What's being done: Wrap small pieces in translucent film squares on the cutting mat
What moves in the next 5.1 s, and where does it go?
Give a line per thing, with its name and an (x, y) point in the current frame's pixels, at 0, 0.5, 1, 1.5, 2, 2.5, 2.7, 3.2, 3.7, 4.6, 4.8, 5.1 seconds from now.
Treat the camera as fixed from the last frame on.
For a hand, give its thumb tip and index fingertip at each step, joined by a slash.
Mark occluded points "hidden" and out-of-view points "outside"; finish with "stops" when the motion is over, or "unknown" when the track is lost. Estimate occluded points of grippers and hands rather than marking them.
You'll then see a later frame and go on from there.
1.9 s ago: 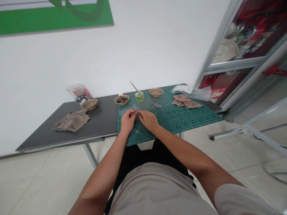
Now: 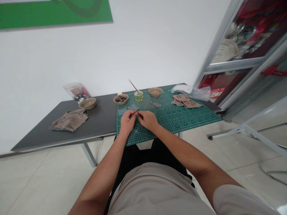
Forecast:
gray film square: (140, 115) (139, 116) (139, 115) (140, 115) (140, 116) (140, 116) (140, 116) (144, 110) (143, 112) stops
right hand: (139, 116)/(137, 115) (138, 116)/(138, 117) (138, 116)/(138, 116) (138, 115)/(138, 116) (139, 116)/(138, 117) (139, 116)/(138, 117) (138, 116)/(137, 116) (141, 110)/(140, 108) (139, 114)/(138, 112) stops

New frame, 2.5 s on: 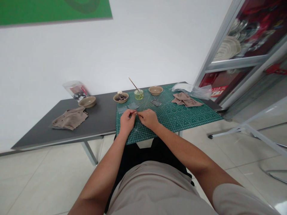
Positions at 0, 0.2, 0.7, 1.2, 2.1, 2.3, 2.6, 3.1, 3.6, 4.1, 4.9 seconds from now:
gray film square: (140, 115) (140, 114) (144, 109) stops
right hand: (138, 115)/(138, 116) (138, 115)/(137, 115) (141, 109)/(140, 107) (139, 113)/(138, 111) stops

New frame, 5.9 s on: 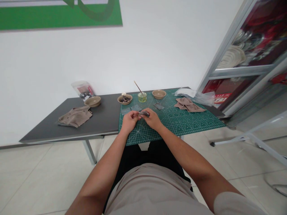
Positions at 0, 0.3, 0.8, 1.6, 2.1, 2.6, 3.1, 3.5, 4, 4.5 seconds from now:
gray film square: (144, 113) (145, 113) (145, 113) (144, 113) (145, 112) (146, 112) (145, 114) (141, 118) stops
small dark brown piece: (139, 114) (139, 114) (139, 114) (138, 115) (139, 114) (139, 114) (137, 111) (135, 111) (143, 113) (145, 115)
left hand: (140, 117)/(139, 115) (140, 117)/(139, 114) (140, 117)/(139, 114) (141, 118)/(140, 115) (141, 118)/(140, 115) (140, 117)/(140, 114) (135, 110)/(134, 109) (135, 111)/(133, 110) (141, 117)/(142, 115) (142, 122)/(143, 119)
right hand: (142, 115)/(141, 114) (142, 115)/(141, 114) (142, 115)/(141, 114) (142, 115)/(141, 114) (142, 115)/(142, 114) (142, 115)/(142, 114) (145, 113)/(147, 108) (142, 115)/(143, 108) (143, 115)/(141, 112) (143, 117)/(142, 114)

